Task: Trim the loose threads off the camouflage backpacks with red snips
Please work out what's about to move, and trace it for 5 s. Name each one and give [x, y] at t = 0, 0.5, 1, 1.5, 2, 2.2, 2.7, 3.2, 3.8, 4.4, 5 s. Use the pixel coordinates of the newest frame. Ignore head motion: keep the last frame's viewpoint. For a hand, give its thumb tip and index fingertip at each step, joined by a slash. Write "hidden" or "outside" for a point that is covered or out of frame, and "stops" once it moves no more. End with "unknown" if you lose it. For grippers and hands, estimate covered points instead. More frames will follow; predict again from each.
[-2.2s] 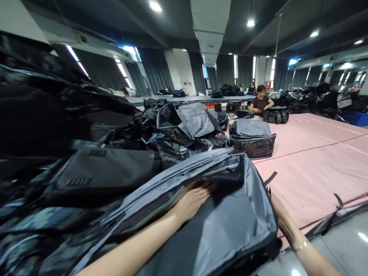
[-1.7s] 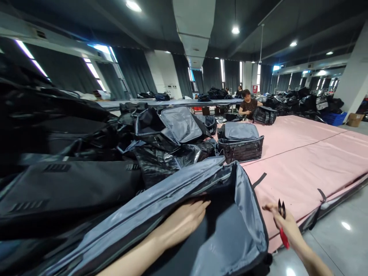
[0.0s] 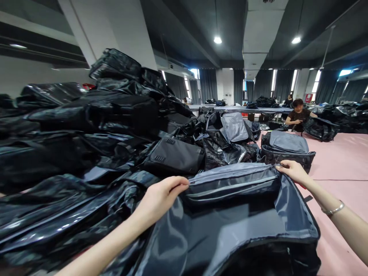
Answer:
camouflage backpack with grey lining: [230, 222] [232, 219] [236, 216] [239, 213] [240, 215] [240, 215] [240, 216] [240, 213] [242, 215] stops
red thread snips: [284, 166] [256, 169] [256, 167] [259, 167] [256, 175] [254, 176] [254, 176] [257, 171] [256, 169] [266, 166] [268, 167]
left hand: [188, 185]/[188, 186] [192, 179]/[191, 182] [236, 173]/[234, 178] [242, 174]/[237, 179] [241, 177]/[236, 179] [241, 177]/[236, 179] [242, 177]/[236, 180] [243, 173]/[239, 179] stops
right hand: [277, 166]/[280, 173] [252, 171]/[250, 171] [250, 173]/[254, 175] [252, 170]/[252, 163] [254, 178]/[252, 175] [252, 178]/[251, 175] [251, 177]/[249, 176] [258, 172]/[256, 169] [256, 167]/[255, 168] [256, 168]/[254, 170] [258, 168]/[258, 172]

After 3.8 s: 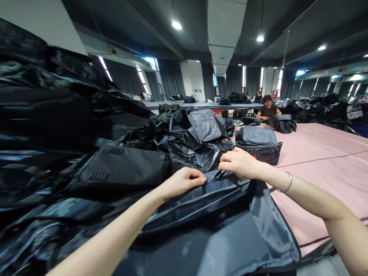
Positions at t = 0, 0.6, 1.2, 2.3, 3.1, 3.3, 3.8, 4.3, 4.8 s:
camouflage backpack with grey lining: [210, 227] [210, 226] [211, 227] [210, 228] [209, 228] [210, 228] [206, 235] [203, 211] [212, 208]
red thread snips: [224, 171] [234, 166] [235, 167] [223, 174] [228, 175] [233, 172] [263, 220] [281, 192] [246, 252]
left hand: [209, 180]/[204, 187] [209, 181]/[205, 188] [210, 181]/[206, 187] [206, 183]/[208, 183] [217, 185]/[215, 189] [217, 186]/[215, 189] [191, 203]/[183, 202] [193, 166]/[192, 163] [209, 168]/[204, 171]
right hand: [223, 169]/[223, 170] [223, 171]/[222, 173] [225, 171]/[226, 175] [223, 174]/[221, 173] [230, 174]/[228, 172] [233, 173]/[230, 172] [263, 228]/[253, 223] [278, 186]/[275, 184] [241, 258]/[228, 246]

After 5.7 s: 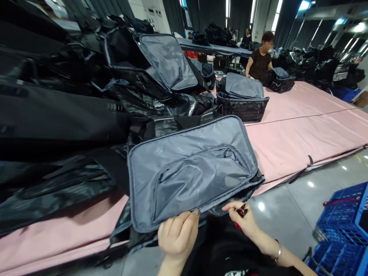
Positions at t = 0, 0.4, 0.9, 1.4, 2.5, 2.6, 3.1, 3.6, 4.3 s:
camouflage backpack with grey lining: [190, 176] [188, 182] [188, 183] [185, 186] [183, 183] [183, 183] [185, 184] stops
red thread snips: [240, 215] [239, 203] [242, 213] [241, 214] [242, 204] [240, 204] [239, 203] [238, 203] [233, 206]
left hand: [193, 213]/[196, 217] [214, 224]/[213, 219] [209, 207]/[216, 213] [223, 206]/[223, 206] stops
right hand: [228, 212]/[223, 211] [231, 193]/[238, 201] [232, 203]/[231, 205] [236, 219]/[234, 209] [239, 208]/[238, 201] [239, 208]/[238, 201] [240, 208]/[237, 201] [239, 209]/[235, 201] [236, 212]/[231, 204]

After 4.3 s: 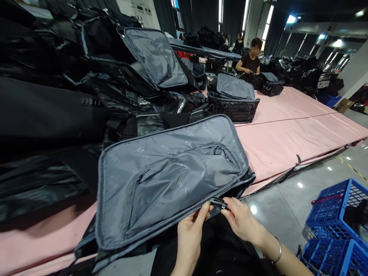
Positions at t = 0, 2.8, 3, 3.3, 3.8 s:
camouflage backpack with grey lining: [171, 184] hidden [170, 185] [183, 178] [189, 173]
red thread snips: [221, 205] hidden [244, 207] [245, 209] [254, 209]

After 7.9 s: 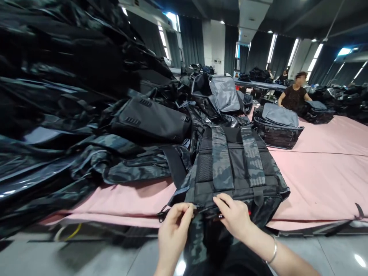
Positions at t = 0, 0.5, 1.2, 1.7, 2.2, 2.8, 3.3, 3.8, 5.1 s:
camouflage backpack with grey lining: [231, 176] [227, 175] [231, 170] [228, 171] [220, 177] [218, 176] [219, 180] [222, 179] [223, 181]
red thread snips: [231, 215] [239, 202] [285, 194] [288, 217] [277, 221] [274, 221] [275, 221] [281, 220] [271, 201]
right hand: [225, 211]/[214, 200] [243, 202]/[234, 198] [275, 185]/[275, 190] [285, 198]/[285, 206] [270, 213]/[273, 210] [267, 212]/[268, 210] [268, 210]/[269, 209] [275, 210]/[277, 207] [262, 191]/[261, 196]

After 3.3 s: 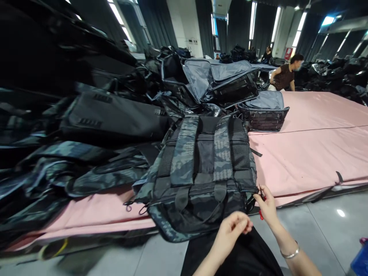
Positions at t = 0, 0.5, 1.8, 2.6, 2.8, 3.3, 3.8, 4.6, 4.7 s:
red thread snips: [262, 202] [267, 200] [254, 186] [216, 210] [205, 215] [199, 217] [205, 213] stops
right hand: [255, 193]/[256, 192] [261, 193]/[263, 189] [244, 178]/[244, 182] [216, 213]/[207, 204] [211, 214]/[201, 213] [205, 215]/[198, 216] [212, 211]/[203, 211] [209, 210]/[202, 207] [209, 212]/[201, 209]

